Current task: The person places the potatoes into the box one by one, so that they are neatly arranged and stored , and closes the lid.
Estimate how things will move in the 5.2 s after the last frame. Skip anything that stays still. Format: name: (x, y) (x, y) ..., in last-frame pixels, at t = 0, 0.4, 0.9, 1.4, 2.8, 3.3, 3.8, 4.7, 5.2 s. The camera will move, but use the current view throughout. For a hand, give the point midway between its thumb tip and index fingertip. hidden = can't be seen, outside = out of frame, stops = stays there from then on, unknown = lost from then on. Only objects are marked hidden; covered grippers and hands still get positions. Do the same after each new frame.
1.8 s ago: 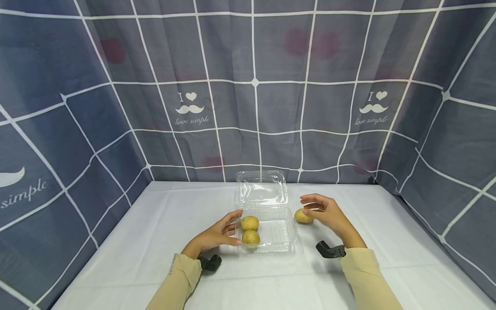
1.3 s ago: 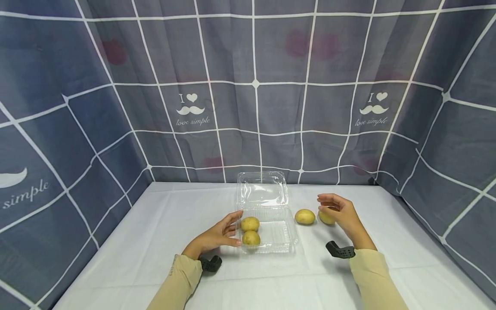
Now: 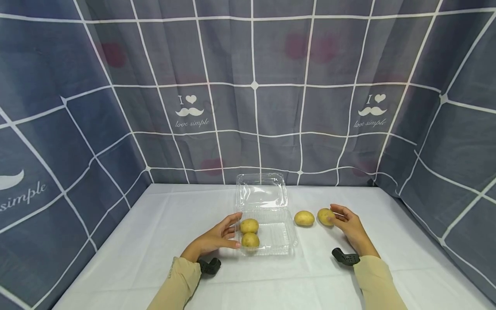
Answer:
yellow potato: (326, 217) (326, 217) (326, 217) (328, 213) (313, 215) (306, 217) (299, 220) (288, 224) (285, 226)
right hand: (330, 214) (328, 216) (329, 217) (330, 213) (315, 216) (308, 218) (301, 220) (289, 225) (285, 226)

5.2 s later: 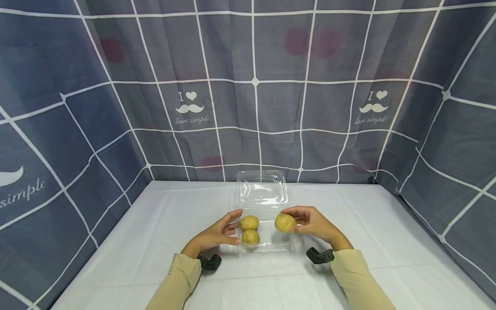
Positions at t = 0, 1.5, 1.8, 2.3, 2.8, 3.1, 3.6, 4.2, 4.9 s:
yellow potato: (285, 223) (274, 230) (275, 231) (273, 233) stops
right hand: (285, 224) (274, 230) (274, 232) (272, 234) (269, 236) (270, 237) (271, 236) (271, 232) (272, 225)

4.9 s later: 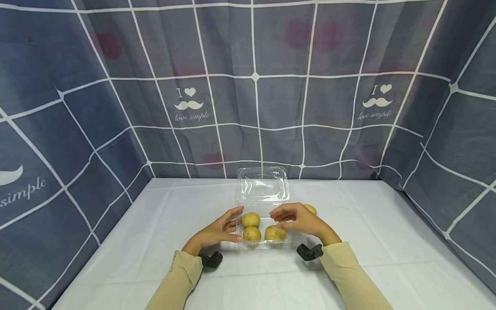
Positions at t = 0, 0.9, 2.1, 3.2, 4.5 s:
right hand: (273, 222) (285, 211) (306, 204) (308, 209) (309, 212)

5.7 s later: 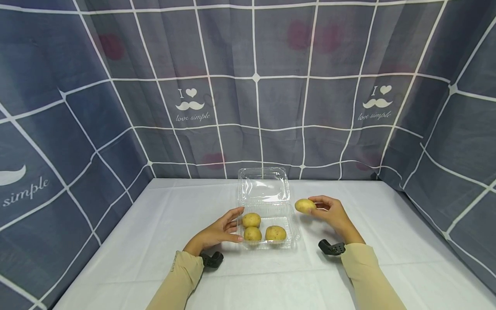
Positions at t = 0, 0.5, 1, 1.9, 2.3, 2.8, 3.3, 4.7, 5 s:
yellow potato: (305, 206) (301, 207) (296, 207) (289, 210) (285, 211) (281, 212) (277, 213) (273, 218) (273, 219)
right hand: (309, 206) (303, 208) (299, 209) (291, 211) (287, 212) (282, 214) (278, 214) (274, 219) (274, 219)

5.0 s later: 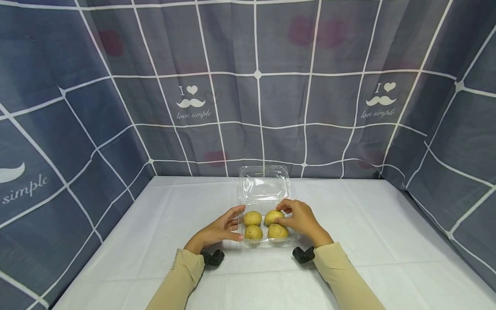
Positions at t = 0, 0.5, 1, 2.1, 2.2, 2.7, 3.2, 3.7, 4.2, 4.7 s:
right hand: (275, 218) (276, 216) (280, 210) (294, 195) (295, 194) (294, 191) (291, 195) (292, 191) (295, 194) (299, 198)

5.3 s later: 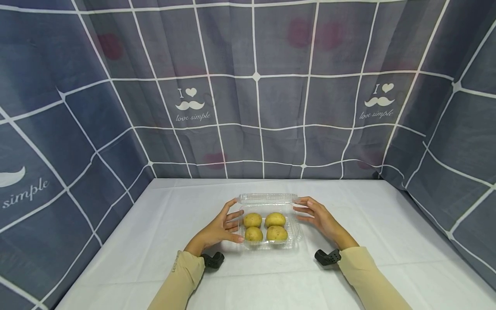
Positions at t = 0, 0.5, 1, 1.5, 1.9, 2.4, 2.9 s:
right hand: (302, 204) (301, 207) (298, 210) (297, 215) (296, 218) (296, 222) (297, 224)

